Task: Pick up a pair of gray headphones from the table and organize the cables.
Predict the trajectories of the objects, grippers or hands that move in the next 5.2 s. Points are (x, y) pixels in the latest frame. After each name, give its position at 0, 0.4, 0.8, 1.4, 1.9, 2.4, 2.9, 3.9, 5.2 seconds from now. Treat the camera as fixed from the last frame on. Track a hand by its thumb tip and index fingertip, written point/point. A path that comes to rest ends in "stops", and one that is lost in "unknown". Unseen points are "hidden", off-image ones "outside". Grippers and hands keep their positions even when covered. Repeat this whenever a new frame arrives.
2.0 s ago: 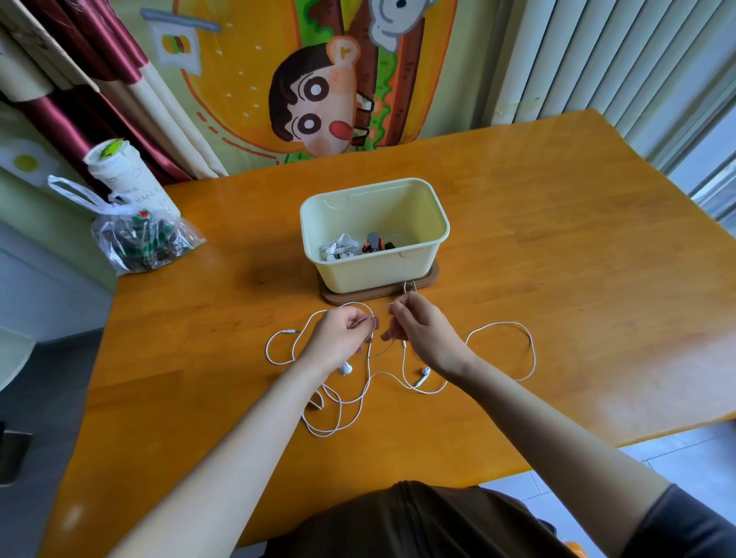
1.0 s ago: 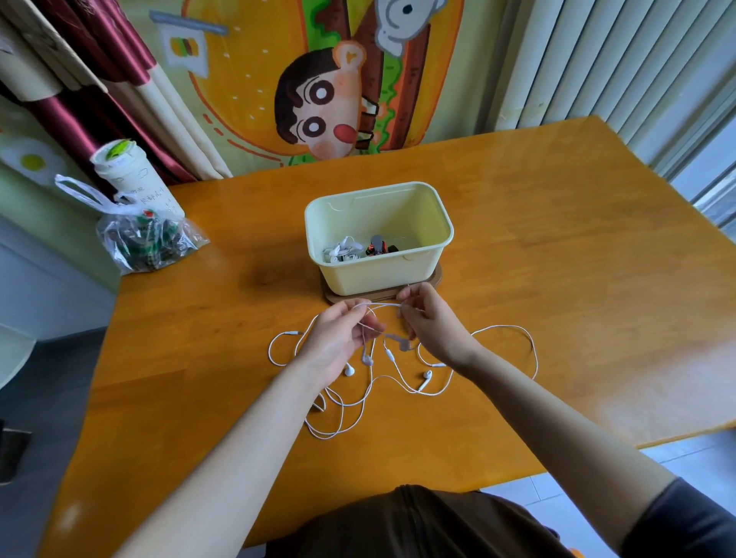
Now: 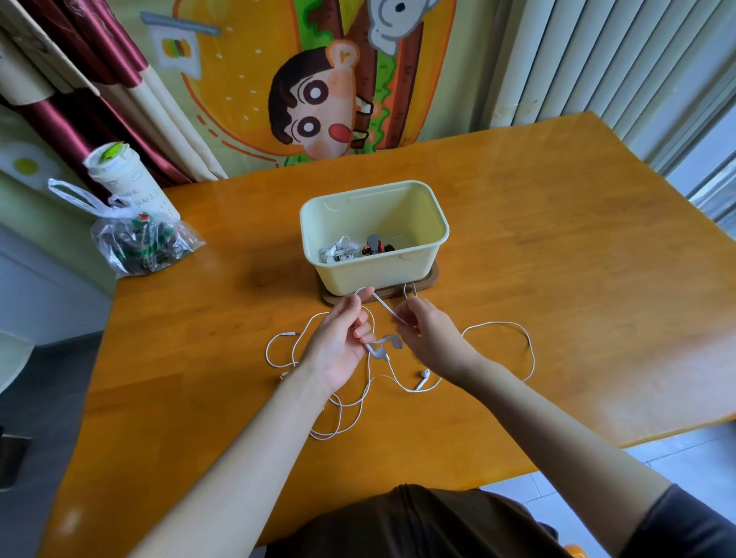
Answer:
gray wired earphones: (408, 347) (414, 349) (410, 352) (410, 355) (450, 356) (450, 394) (462, 357) stops
gray cable winder clip: (411, 295) (411, 295) (411, 295) (411, 295) (411, 295) (411, 295) (411, 295) (432, 300) (429, 302)
left hand: (359, 295)/(376, 289) (379, 322)/(388, 333) (383, 318)/(389, 323) (378, 325)/(385, 331) (351, 344)/(362, 353) (398, 333)/(395, 332) (413, 316)/(400, 324) (444, 336)/(434, 316) (428, 313)/(434, 320)
right hand: (403, 321)/(397, 316) (413, 302)/(406, 303) (401, 327)/(395, 317) (380, 342)/(384, 341) (439, 304)/(433, 321) (394, 341)/(394, 334) (464, 311)/(461, 319) (438, 301)/(438, 308) (428, 304)/(434, 310)

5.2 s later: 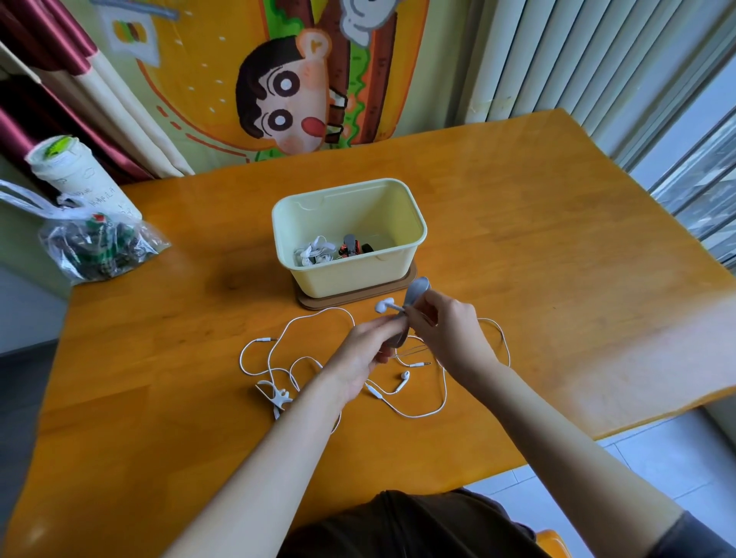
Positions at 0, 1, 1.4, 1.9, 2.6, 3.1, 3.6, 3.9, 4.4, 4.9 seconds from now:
gray wired earphones: (437, 364) (427, 363) (426, 362) (426, 361) (442, 357) (438, 351) (411, 359) (427, 358) (438, 344) (403, 342)
gray cable winder clip: (408, 308) (395, 301) (393, 300) (401, 301) (396, 317) (401, 306) (359, 281) (375, 308) (393, 326) (361, 274)
left hand: (408, 318)/(414, 324) (384, 301)/(406, 303) (381, 298)/(403, 299) (396, 308)/(400, 286) (385, 325)/(397, 293) (397, 314)/(410, 293) (366, 291)/(362, 278) (363, 323)/(367, 295) (389, 337)/(398, 313) (367, 290)/(363, 268)
right hand: (407, 308)/(414, 314) (400, 304)/(408, 309) (397, 305)/(393, 302) (401, 304)/(398, 308) (421, 296)/(425, 295) (423, 276)/(426, 284) (385, 314)/(383, 327) (393, 303)/(395, 313) (415, 278)/(419, 283) (384, 308)/(378, 325)

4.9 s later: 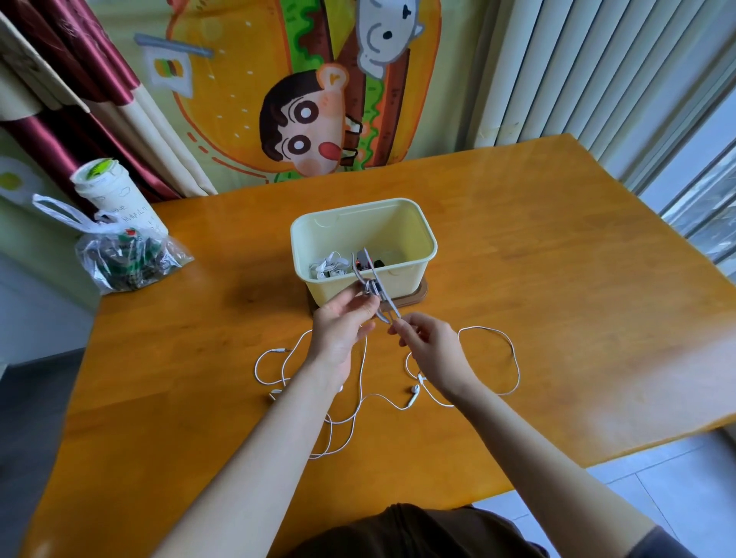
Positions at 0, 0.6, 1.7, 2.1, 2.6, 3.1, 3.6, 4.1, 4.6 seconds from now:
gray wired earphones: (414, 351) (424, 352) (408, 332) (421, 342) (399, 307) (391, 308) (410, 331) (390, 291) (378, 307)
gray cable winder clip: (374, 285) (397, 330) (377, 302) (404, 327) (384, 275) (385, 289) (404, 321) (383, 273) (375, 299)
left hand: (379, 301)/(376, 280) (386, 342)/(397, 309) (366, 314)/(367, 289) (394, 338)/(405, 310) (387, 289)/(387, 270) (379, 303)/(376, 277) (396, 334)/(405, 302) (386, 285)/(390, 267) (375, 312)/(373, 292)
right hand: (395, 319)/(390, 335) (421, 286)/(422, 297) (398, 305)/(391, 307) (422, 292)/(418, 293) (403, 301)/(397, 326) (397, 308)/(394, 309) (423, 285)/(426, 287) (403, 300)/(405, 325) (400, 303)/(395, 311)

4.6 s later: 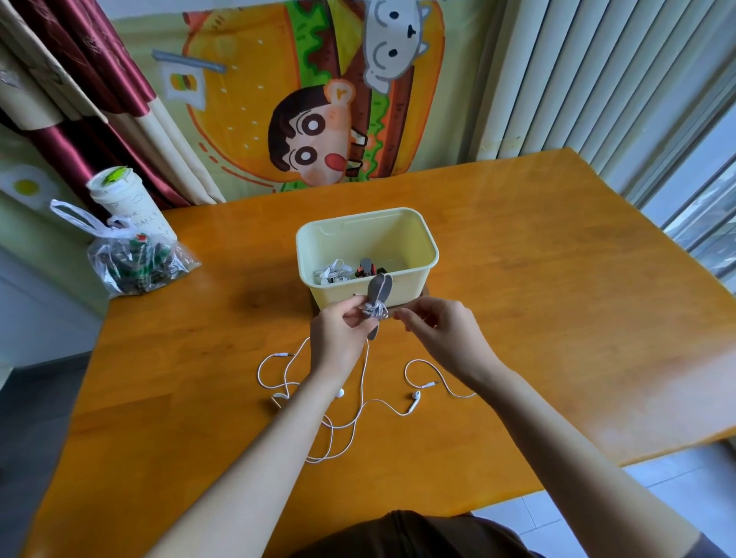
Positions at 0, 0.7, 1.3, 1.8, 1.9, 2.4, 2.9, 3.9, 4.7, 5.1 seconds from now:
gray wired earphones: (379, 312) (399, 329) (388, 283) (393, 326) (396, 327) (402, 284) (379, 310) (380, 281) (413, 308) (388, 279)
gray cable winder clip: (377, 304) (401, 328) (388, 280) (397, 319) (402, 319) (404, 282) (380, 304) (379, 279) (417, 307) (387, 277)
left hand: (377, 316)/(375, 297) (402, 339)/(408, 314) (393, 291)/(389, 274) (392, 330)/(393, 305) (398, 332)/(400, 305) (409, 299)/(409, 276) (374, 315)/(373, 293) (384, 294)/(379, 272) (417, 323)/(424, 297) (391, 290)/(385, 267)
right hand: (401, 307)/(396, 315) (431, 281)/(428, 285) (403, 319)/(399, 332) (421, 294)/(418, 307) (426, 286)/(426, 297) (418, 299)/(413, 319) (407, 311)/(399, 320) (399, 314)/(391, 324) (427, 285)/(433, 311) (404, 312)/(396, 330)

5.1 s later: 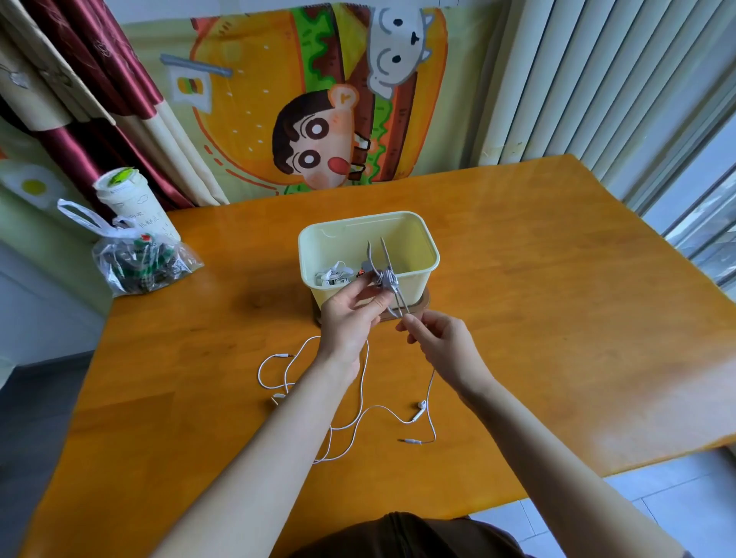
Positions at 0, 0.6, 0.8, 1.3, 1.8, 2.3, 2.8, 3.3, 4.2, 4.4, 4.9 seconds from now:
gray wired earphones: (389, 281) (396, 322) (393, 328) (398, 296) (374, 292) (379, 313) (406, 341) (399, 296) (388, 315) stops
gray cable winder clip: (388, 278) (399, 316) (398, 323) (400, 293) (374, 291) (379, 308) (410, 338) (400, 295) (389, 315) (389, 314) (390, 308)
left hand: (391, 291)/(386, 269) (395, 327)/(397, 301) (389, 332)/(392, 305) (402, 312)/(407, 288) (378, 301)/(376, 286) (379, 321)/(373, 303) (405, 349)/(410, 326) (399, 310)/(403, 289) (401, 318)/(388, 306) (401, 316)/(385, 305) (397, 322)/(384, 300)
right hand: (404, 313)/(396, 331) (424, 298)/(417, 309) (426, 298)/(427, 306) (413, 303)/(408, 324) (394, 335)/(386, 340) (396, 333)/(390, 338) (429, 301)/(432, 307) (411, 312)/(414, 332) (400, 314)/(401, 320) (413, 307)/(398, 297) (394, 317)/(395, 316)

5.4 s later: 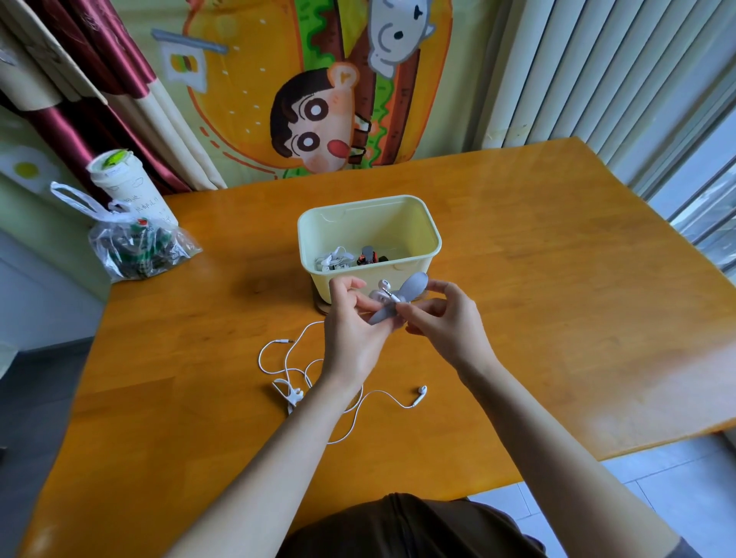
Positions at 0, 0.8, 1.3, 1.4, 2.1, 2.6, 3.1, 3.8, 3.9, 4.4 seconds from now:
left hand: (409, 312)/(370, 283) (393, 308)/(397, 302) (389, 299)/(391, 293) (391, 301)/(391, 294) (391, 304)/(394, 298) (391, 302)/(392, 295) (384, 298)/(383, 290) (377, 304)/(372, 309) (378, 303)/(374, 309) (393, 304)/(392, 293)
right hand: (396, 304)/(416, 289) (395, 313)/(397, 307) (392, 301)/(389, 282) (397, 302)/(393, 287) (397, 305)/(397, 297) (399, 305)/(399, 297) (394, 300)/(388, 286) (393, 302)/(390, 297) stops

